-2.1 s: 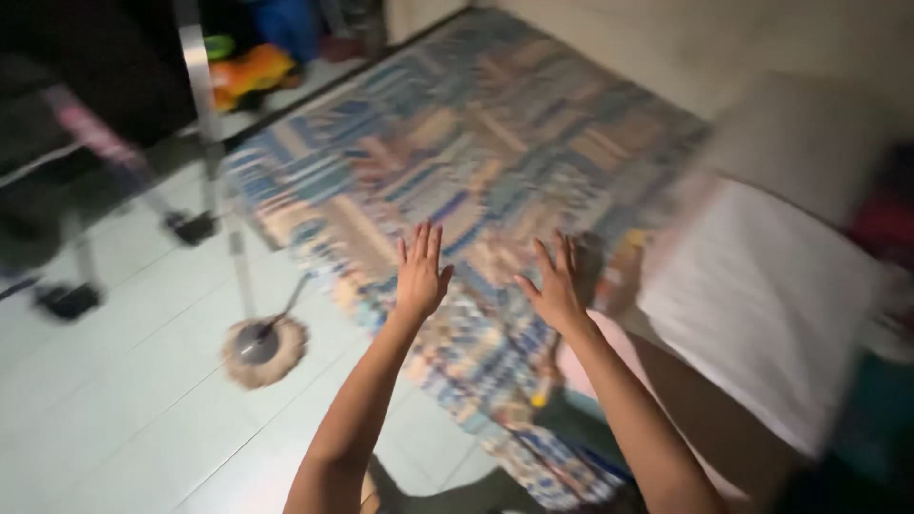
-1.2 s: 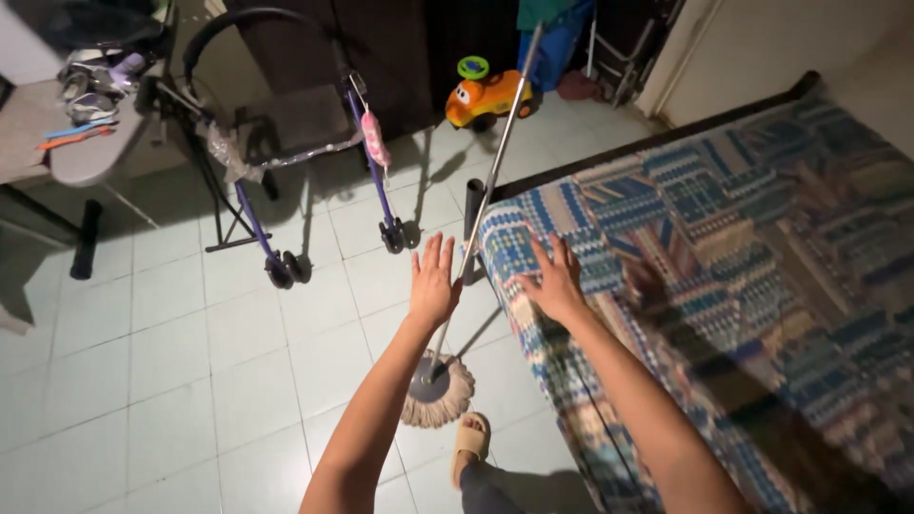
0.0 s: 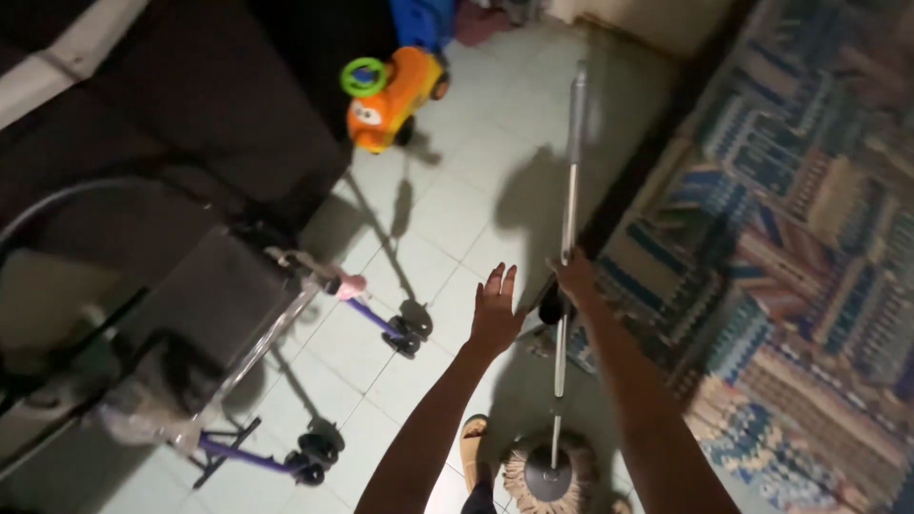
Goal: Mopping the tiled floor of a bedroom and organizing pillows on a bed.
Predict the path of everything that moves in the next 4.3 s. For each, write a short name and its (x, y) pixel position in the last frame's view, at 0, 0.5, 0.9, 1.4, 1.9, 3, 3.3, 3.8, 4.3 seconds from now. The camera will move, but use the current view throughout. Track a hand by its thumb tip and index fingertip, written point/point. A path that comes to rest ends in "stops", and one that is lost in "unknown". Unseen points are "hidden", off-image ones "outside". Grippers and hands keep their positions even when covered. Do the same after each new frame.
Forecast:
spin mop with round head and metal handle: (564, 317) (619, 397) outside outside outside outside outside outside outside
left hand: (523, 310)/(512, 266) (644, 414)/(619, 418) outside outside outside outside outside outside outside
right hand: (545, 257)/(561, 247) (641, 345)/(647, 327) outside outside outside outside outside outside outside

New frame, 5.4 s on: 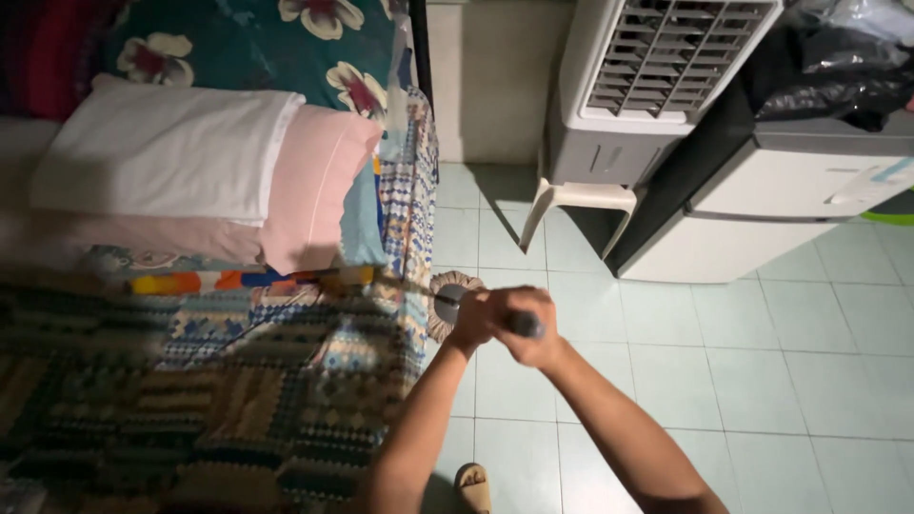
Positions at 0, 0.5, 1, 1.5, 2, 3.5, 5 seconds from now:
spin mop with round head and metal handle: (458, 303) (464, 308) (459, 446) outside (435, 461) outside outside
left hand: (512, 306)/(504, 301) (477, 349)/(480, 315) (492, 469)/(487, 451) outside (513, 445)/(505, 439) outside outside
right hand: (487, 323)/(494, 320) (470, 376)/(476, 373) outside outside (503, 484)/(518, 495) outside outside

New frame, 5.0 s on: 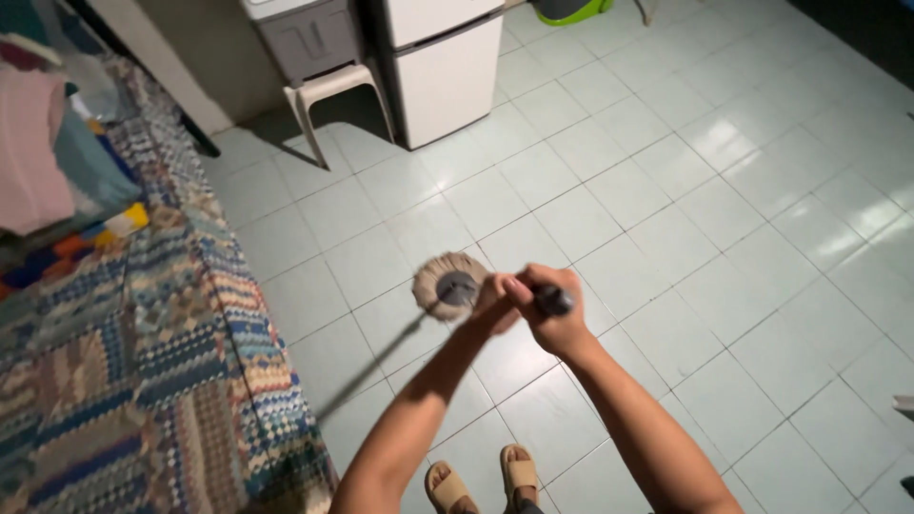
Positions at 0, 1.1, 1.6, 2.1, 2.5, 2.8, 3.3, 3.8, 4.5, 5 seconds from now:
spin mop with round head and metal handle: (473, 291) (652, 312) (670, 233) (740, 211) (714, 203) (722, 265) (816, 443) (885, 427) outside outside
left hand: (527, 308)/(511, 303) (706, 325)/(676, 328) (649, 275)/(665, 252) (771, 270)/(751, 271) (690, 250)/(684, 251) (717, 318)/(709, 309) outside/(857, 513) (827, 462)/(849, 450) outside outside
right hand: (505, 282)/(517, 299) (749, 310)/(757, 339) (673, 276)/(680, 280) (793, 218)/(789, 236) (672, 222)/(677, 231) (700, 292)/(702, 302) outside (875, 474)/(873, 482) outside outside

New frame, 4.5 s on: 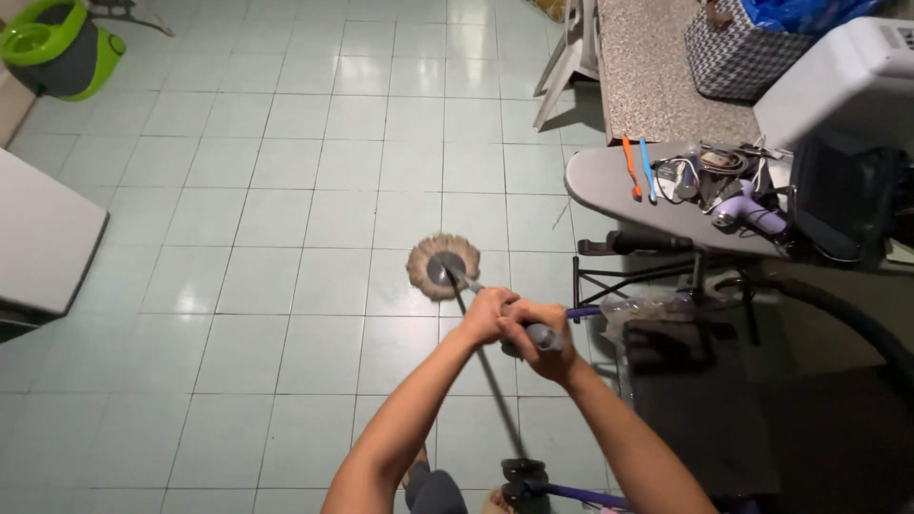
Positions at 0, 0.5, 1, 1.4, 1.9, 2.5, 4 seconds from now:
spin mop with round head and metal handle: (473, 286) (472, 276) (458, 334) outside (317, 447) outside outside
left hand: (522, 316)/(517, 304) (510, 308)/(507, 300) (504, 348)/(494, 351) (477, 473)/(469, 479) (378, 428)/(373, 433) outside outside
right hand: (504, 321)/(509, 330) (495, 318)/(502, 325) (481, 401)/(496, 404) outside outside outside outside

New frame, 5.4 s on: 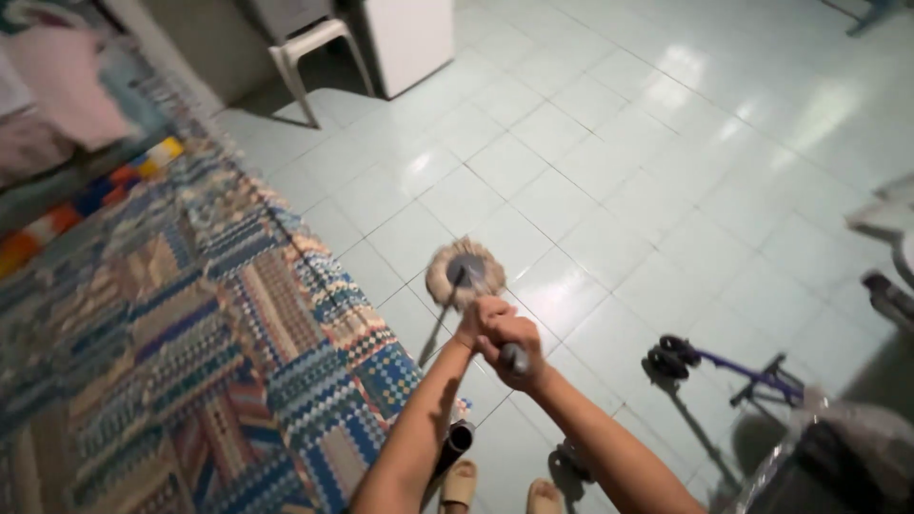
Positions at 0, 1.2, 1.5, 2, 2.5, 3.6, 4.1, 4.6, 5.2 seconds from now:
spin mop with round head and metal handle: (476, 290) (575, 416) (611, 342) (613, 409) outside (640, 446) (540, 405) (566, 400) outside
left hand: (511, 309)/(504, 309) (627, 451)/(614, 443) (605, 375)/(610, 368) (612, 444)/(614, 437) outside (627, 474)/(625, 462) (569, 459)/(571, 448) (568, 433)/(572, 432) outside
right hand: (479, 337)/(498, 345) (629, 498)/outside (582, 404)/(590, 418) (579, 495)/outside outside (542, 454)/(549, 471) (528, 469)/(532, 494) (510, 485)/(525, 504) outside

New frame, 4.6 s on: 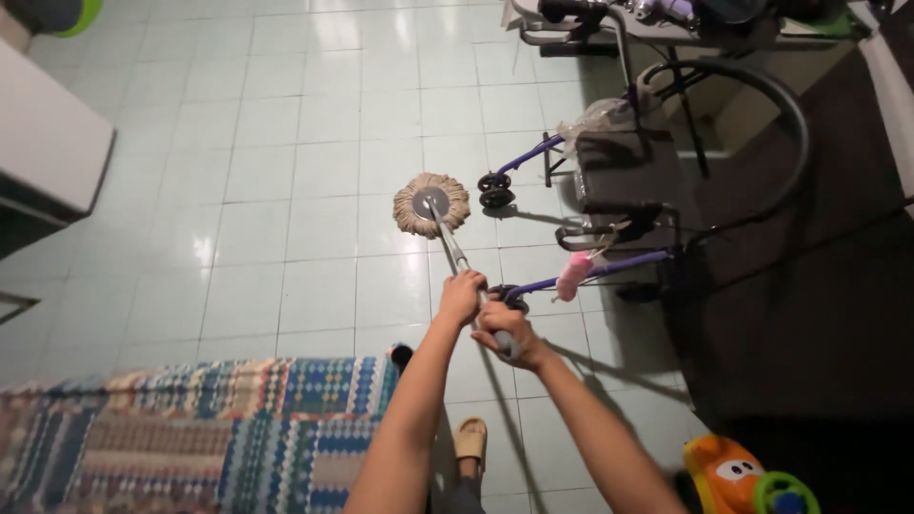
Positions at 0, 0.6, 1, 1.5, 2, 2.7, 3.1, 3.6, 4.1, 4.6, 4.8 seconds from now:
spin mop with round head and metal handle: (460, 263) (514, 410) (485, 376) (581, 467) outside outside outside (715, 426) outside outside outside
left hand: (483, 291)/(485, 288) (555, 408)/(551, 409) (503, 402)/(503, 375) (615, 468)/(606, 452) outside outside outside (701, 505)/(711, 472) outside outside outside
right hand: (471, 335)/(488, 334) (573, 503)/(597, 506) (519, 479)/(539, 479) outside outside outside outside outside outside outside outside

